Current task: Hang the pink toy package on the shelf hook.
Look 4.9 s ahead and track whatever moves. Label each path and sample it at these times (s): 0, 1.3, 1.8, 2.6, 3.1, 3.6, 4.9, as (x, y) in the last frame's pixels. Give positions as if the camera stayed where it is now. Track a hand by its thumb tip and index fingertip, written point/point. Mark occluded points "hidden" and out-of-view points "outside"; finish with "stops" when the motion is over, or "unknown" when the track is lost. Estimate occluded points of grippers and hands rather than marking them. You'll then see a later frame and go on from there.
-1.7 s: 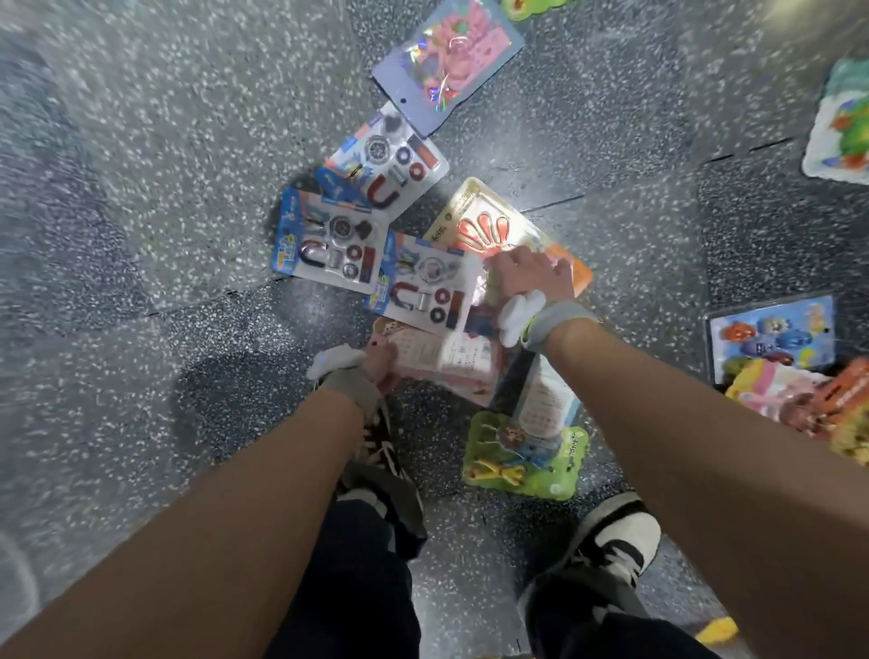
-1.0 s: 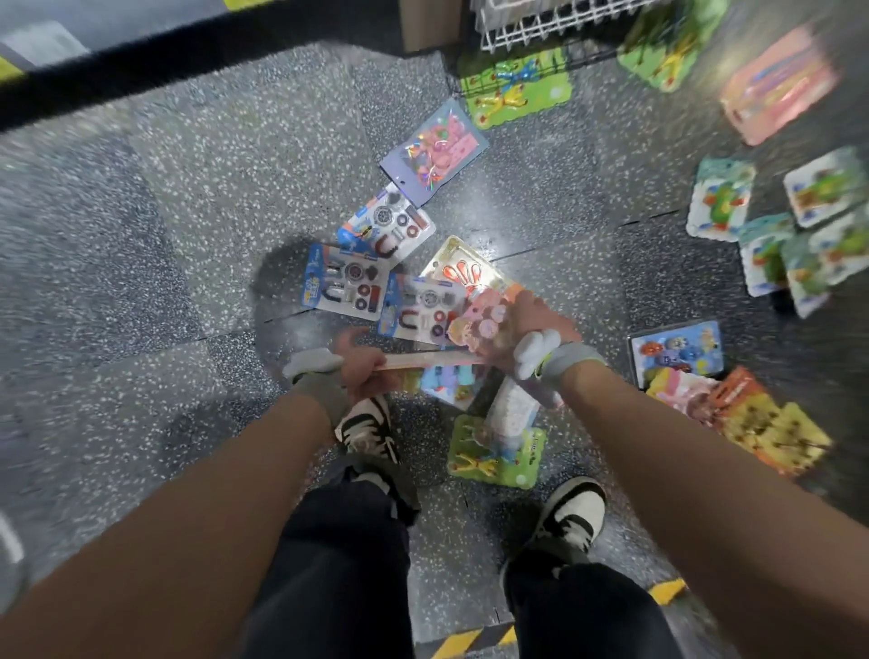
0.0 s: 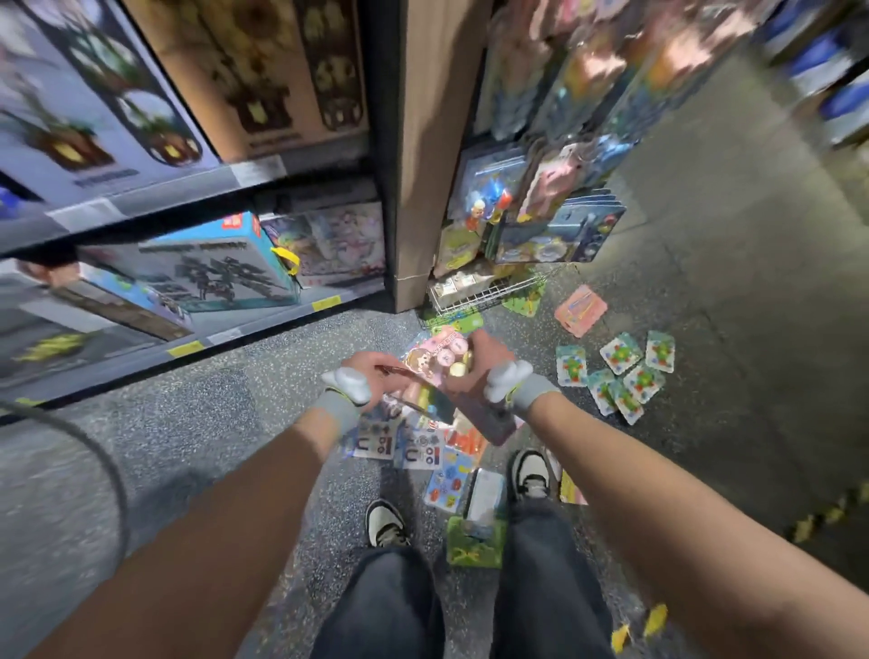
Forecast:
pink toy package with cartoon header: (464, 380) (668, 134) (656, 107) (624, 122) (616, 121) (612, 129) (627, 75)
pink toy package with pastel pieces: (418, 394) (576, 180) (557, 155) (568, 142) (572, 136) (580, 152) (603, 134)
left hand: (411, 383)/(406, 373) (583, 120)/(549, 157) (551, 83)/(536, 107) (562, 71)/(543, 101) (565, 69)/(548, 104) (573, 84)/(552, 125) (608, 39)/(574, 77)
right hand: (455, 389)/(470, 347) (671, 127)/(698, 78) (650, 86)/(686, 45) (603, 112)/(649, 78) (599, 124)/(630, 72) (602, 112)/(640, 85) (609, 108)/(612, 82)

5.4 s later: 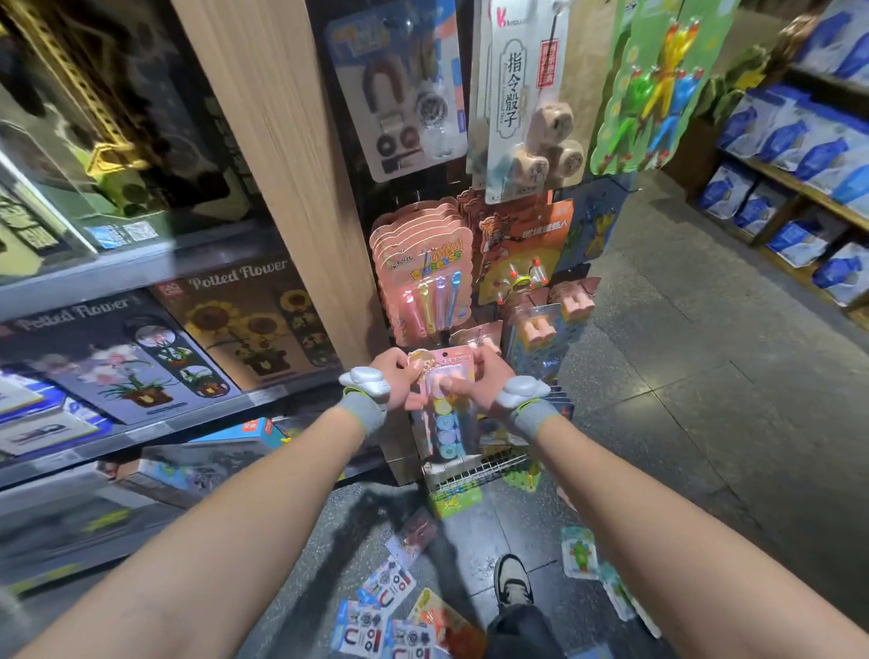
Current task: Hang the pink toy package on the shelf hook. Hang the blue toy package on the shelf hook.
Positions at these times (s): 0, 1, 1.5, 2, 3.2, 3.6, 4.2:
pink toy package with pastel pieces: (447, 405) (444, 389) (434, 385) (433, 373) stops
left hand: (418, 363)/(408, 372) (416, 351)/(409, 361) (411, 354)/(399, 356) (381, 427)/(376, 443) outside outside (362, 657)/(365, 615)
right hand: (437, 382)/(462, 364) (451, 381)/(464, 383) (437, 372)/(443, 362) (438, 417)/(448, 431) outside outside outside

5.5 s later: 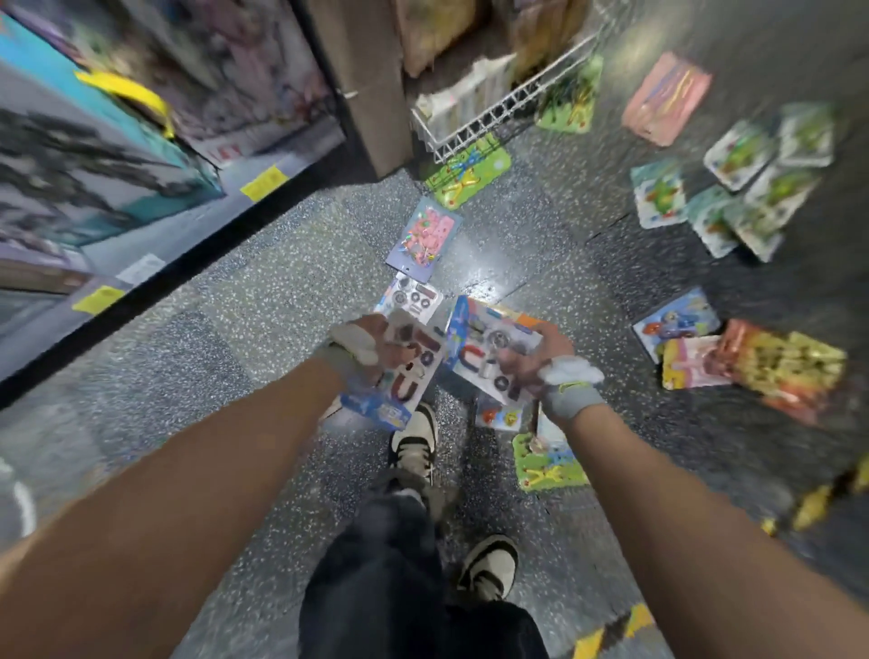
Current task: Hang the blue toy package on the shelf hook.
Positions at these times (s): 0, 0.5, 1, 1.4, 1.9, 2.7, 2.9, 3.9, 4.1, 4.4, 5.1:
blue and white magnet toy package: (398, 371) (348, 444) hidden hidden hidden hidden hidden hidden hidden hidden hidden
blue and white magnet toy package: (492, 351) outside hidden hidden hidden hidden hidden hidden hidden hidden hidden
left hand: (415, 351)/(400, 344) (401, 358)/(326, 338) unknown
right hand: (496, 369)/(523, 337) outside unknown

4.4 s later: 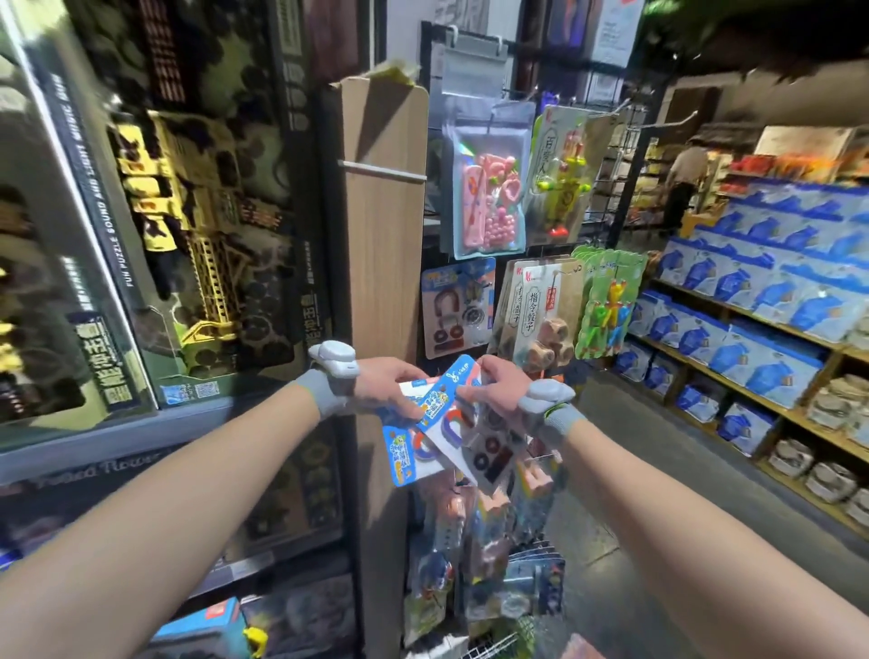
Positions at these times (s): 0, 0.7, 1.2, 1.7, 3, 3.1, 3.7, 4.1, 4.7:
blue and white magnet toy package: (418, 442) (424, 404) (428, 414) (423, 418) (426, 416) (423, 416) (406, 409) (459, 379) (478, 363)
blue and white magnet toy package: (466, 421) (491, 334) (489, 332) (495, 330) (494, 328) (487, 326) (471, 315) (497, 277) (497, 277)
left hand: (424, 421)/(430, 402) (441, 363)/(433, 355) (442, 371)/(441, 363) (446, 376)/(441, 366) (451, 365)/(415, 355) (446, 362)/(420, 369) (443, 358)/(423, 358) (474, 316)/(469, 322) (503, 308)/(493, 302)
right hand: (452, 391)/(465, 383) (490, 275)/(513, 306) (487, 279)/(498, 301) (493, 283)/(493, 293) (500, 275)/(504, 302) (493, 272)/(500, 302) (479, 279)/(492, 291) (503, 292)/(514, 282) (483, 303)/(492, 301)

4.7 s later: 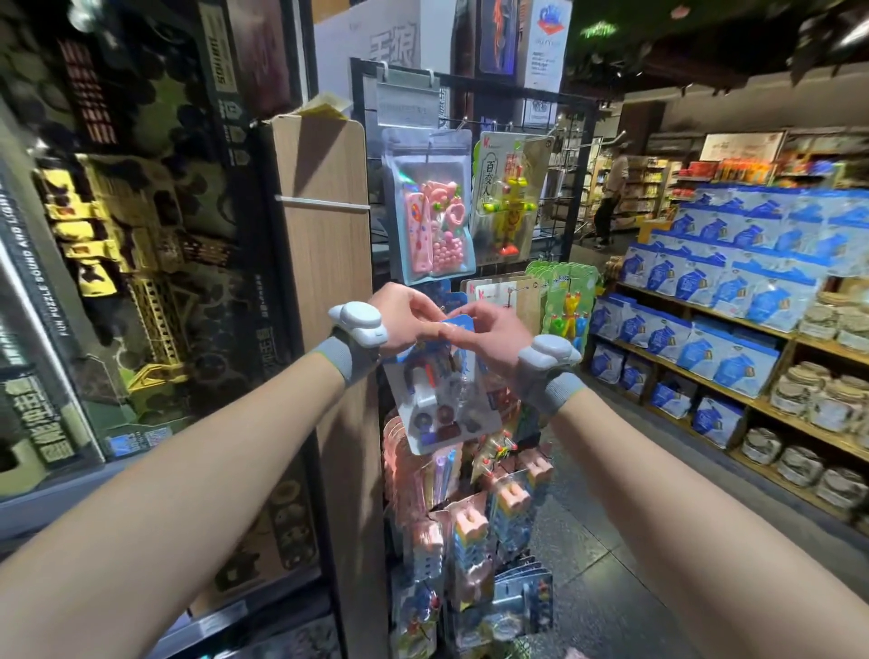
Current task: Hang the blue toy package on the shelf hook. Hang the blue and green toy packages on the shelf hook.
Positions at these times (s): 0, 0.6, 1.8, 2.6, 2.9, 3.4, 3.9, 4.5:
blue and white magnet toy package: (441, 387) (453, 357) (430, 346) (429, 339) (429, 339) hidden hidden hidden
left hand: (457, 332)/(447, 327) (431, 322)/(422, 323) (412, 314)/(384, 296) (404, 464)/(372, 484) (395, 643)/(362, 653) outside outside outside
right hand: (436, 329)/(445, 326) (467, 302)/(467, 303) (449, 300)/(461, 300) (453, 428)/(455, 443) (458, 597)/(460, 623) outside outside outside

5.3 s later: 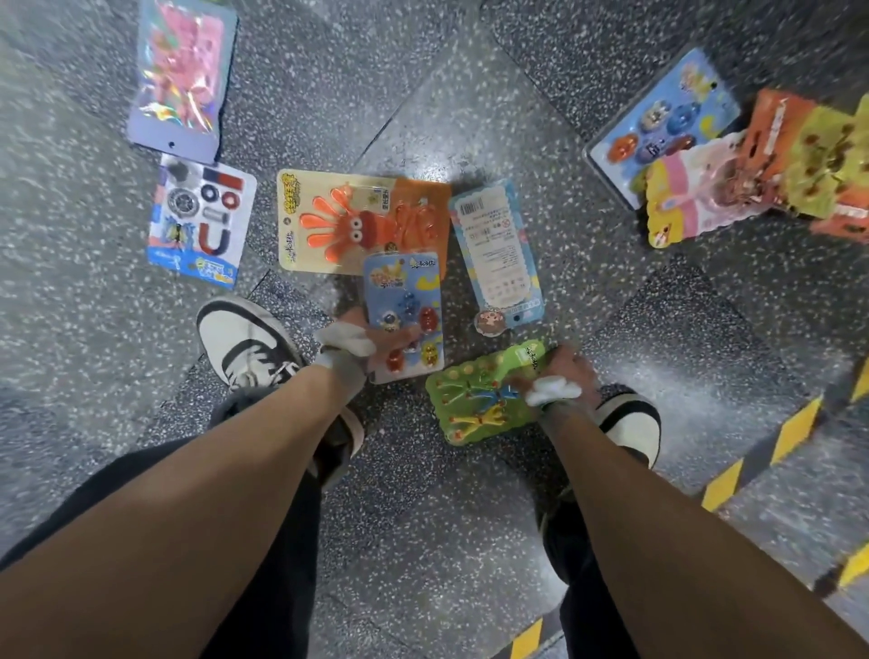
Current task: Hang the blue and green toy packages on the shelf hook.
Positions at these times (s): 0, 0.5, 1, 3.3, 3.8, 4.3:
blue package of colorful round toys: (405, 315) (394, 315) (396, 325) (371, 353) (352, 341) hidden
left hand: (422, 331)/(390, 316) (408, 325)/(384, 322) (406, 337)/(383, 336) (383, 371)/(350, 361) (364, 362)/(334, 350) unknown

